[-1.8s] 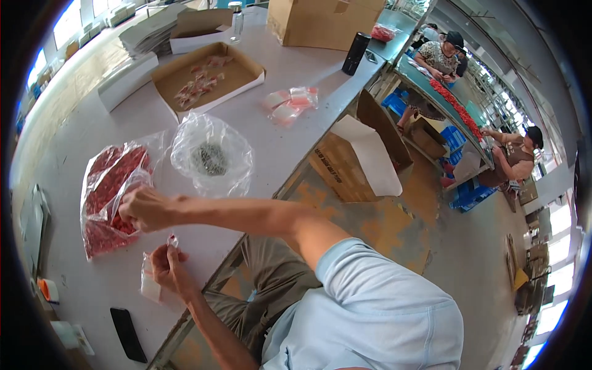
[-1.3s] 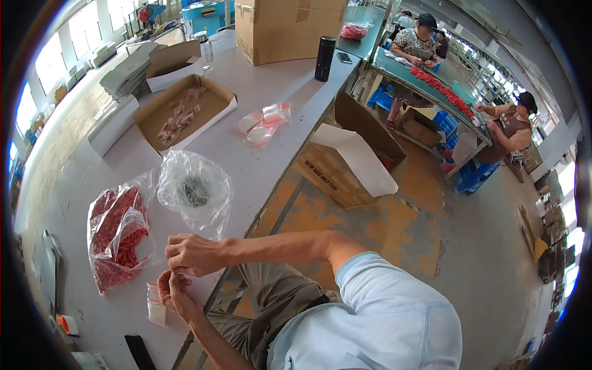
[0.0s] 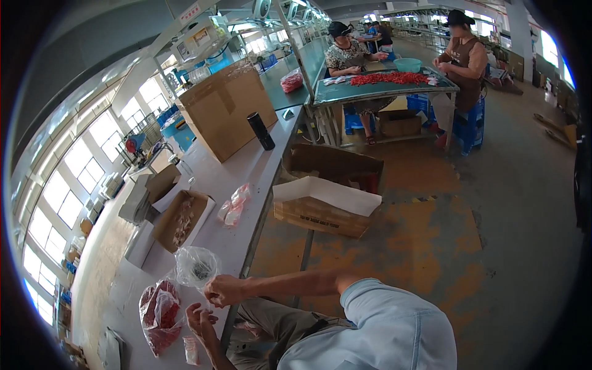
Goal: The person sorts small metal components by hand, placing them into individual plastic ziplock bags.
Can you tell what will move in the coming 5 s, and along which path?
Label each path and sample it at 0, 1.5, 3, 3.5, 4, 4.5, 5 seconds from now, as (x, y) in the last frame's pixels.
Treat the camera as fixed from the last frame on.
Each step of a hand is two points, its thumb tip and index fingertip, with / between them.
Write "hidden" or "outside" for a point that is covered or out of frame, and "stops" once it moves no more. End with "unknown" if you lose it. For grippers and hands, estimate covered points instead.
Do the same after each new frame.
small clear ziplock bag: (207, 308) (220, 317) (210, 320) (215, 322) (197, 313) (195, 326) (189, 335)
small red plastic wall plugs: hidden (222, 320) (212, 323) (216, 325) (199, 316) (197, 328) hidden
left hand: (204, 309)/(204, 307) (215, 317)/(214, 316) (205, 322)/(203, 321) (211, 320)/(210, 320) (194, 315)/(193, 315) (192, 328)/(191, 327) (187, 336)/(186, 334)
right hand: (214, 302)/(215, 302) (215, 311)/(215, 310) (209, 317)/(209, 315) (209, 316)/(210, 315) (197, 310)/(196, 309) (193, 321)/(192, 321) (188, 328)/(189, 328)

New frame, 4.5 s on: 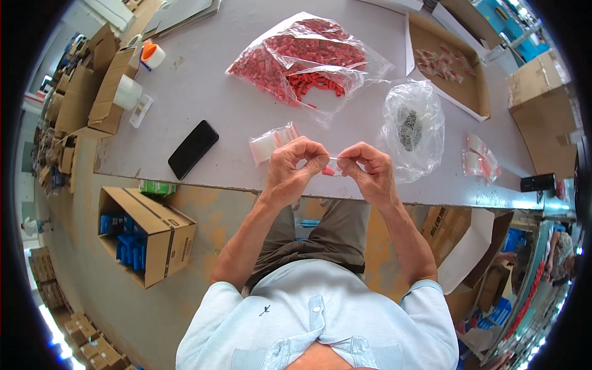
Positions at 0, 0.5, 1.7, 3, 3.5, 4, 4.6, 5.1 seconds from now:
small clear ziplock bag: (331, 166) (313, 171) (354, 214) hidden hidden hidden hidden hidden
small clear ziplock bag: hidden hidden hidden hidden hidden (305, 144) (315, 124) (324, 151)
left hand: (324, 160)/(324, 156) (309, 171)/(312, 161) (347, 208)/(349, 205) (288, 161)/(289, 150) (289, 164)/(288, 148) (295, 169)/(293, 137) (297, 165)/(294, 139) (317, 159)/(318, 154)
right hand: (338, 163)/(337, 156) (326, 168)/(327, 166) (367, 211)/(367, 209) (312, 134)/(313, 129) (307, 136)/(312, 131) (298, 137)/(300, 137) (315, 128)/(314, 129) (333, 156)/(330, 154)

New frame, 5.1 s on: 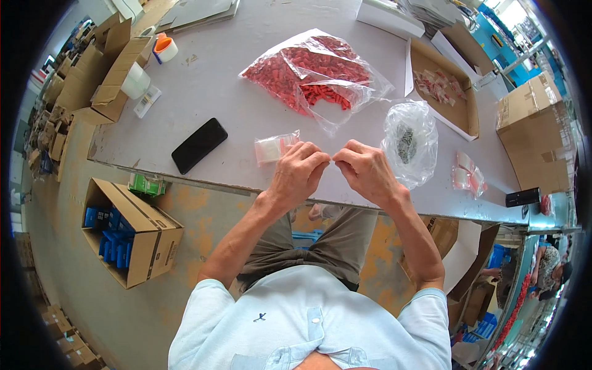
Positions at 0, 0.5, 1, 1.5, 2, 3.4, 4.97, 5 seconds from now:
small clear ziplock bag: (332, 155) (333, 155) (341, 167) (352, 164) (348, 174) (354, 167) stops
left hand: (324, 163)/(327, 158) (332, 165)/(326, 166) (336, 167)/(334, 166) (343, 174)/(344, 170) (341, 171)/(341, 171) (346, 165)/(345, 163) stops
right hand: (341, 161)/(338, 158) (339, 165)/(341, 164) (347, 168)/(348, 168) (352, 172)/(354, 173) (355, 178)/(357, 179) (406, 152)/(401, 147) (416, 147)/(416, 142) (417, 147)/(417, 142)

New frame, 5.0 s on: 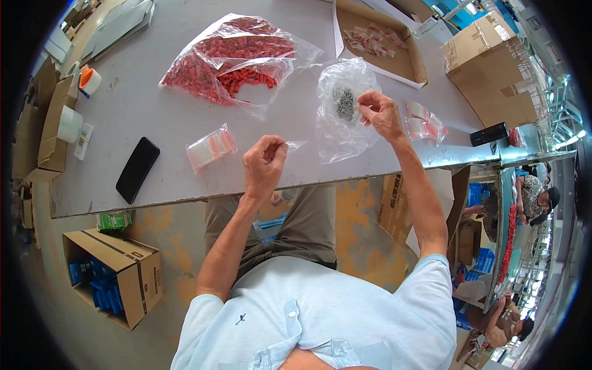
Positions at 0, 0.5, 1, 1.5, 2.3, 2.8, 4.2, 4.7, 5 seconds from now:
small clear ziplock bag: (293, 146) (291, 145) (288, 141) (294, 139) (298, 133) (300, 135) (292, 135) stops
left hand: (284, 145)/(282, 144) (282, 145)/(281, 144) (284, 141)/(284, 141) (285, 137)/(285, 138) (292, 136)/(289, 136) (292, 136)/(290, 137) (282, 135)/(281, 135) stops
right hand: (359, 107)/(358, 103) (363, 98)/(362, 95) (293, 143)/(292, 137) (360, 93)/(355, 89) (351, 101)/(354, 98) (357, 102)/(355, 102) (301, 133)/(302, 129) (294, 135)/(297, 133) (296, 130)/(296, 130)

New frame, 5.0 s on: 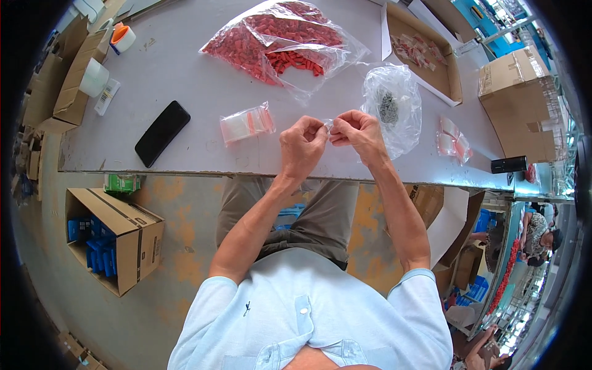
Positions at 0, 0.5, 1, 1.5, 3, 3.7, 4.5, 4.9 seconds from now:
small clear ziplock bag: (328, 126) (329, 127) (333, 129) (329, 123) (329, 123) (326, 127) (329, 141) (328, 147)
small red plastic wall plugs: hidden hidden hidden (330, 94) (337, 112) (326, 125) (329, 145) (327, 152)
right hand: (336, 122)/(335, 122) (333, 127)/(335, 120) (312, 69)/(309, 63) (332, 97)/(333, 95) (335, 115)/(337, 110) (331, 125)/(336, 121) (335, 132)/(332, 131) (333, 135)/(331, 134)

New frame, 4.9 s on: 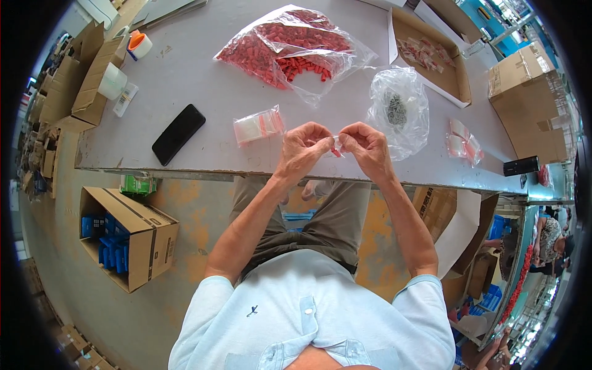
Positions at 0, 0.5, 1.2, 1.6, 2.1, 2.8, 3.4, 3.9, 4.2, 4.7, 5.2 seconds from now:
small clear ziplock bag: (337, 148) (336, 153) (335, 154) (333, 155) (329, 153) (331, 159) (437, 56) hidden hidden hidden hidden
left hand: (330, 140)/(330, 137) (335, 144)/(334, 141) (331, 144)/(331, 142) (332, 146)/(331, 141) (320, 144)/(319, 139) (326, 152)/(326, 148) (264, 140)/(261, 134) (267, 138)/(269, 132) (266, 139)/(269, 133) (269, 141)/(269, 132) (275, 145)/(275, 127)
right hand: (342, 137)/(339, 136) (339, 142)/(337, 141) (339, 144)/(337, 142) (338, 143)/(336, 143) (339, 143)/(337, 142) (339, 156)/(338, 154) (432, 66)/(428, 63) (285, 117)/(285, 115) (282, 122)/(286, 121) (290, 113)/(290, 115) (287, 122)/(288, 125)

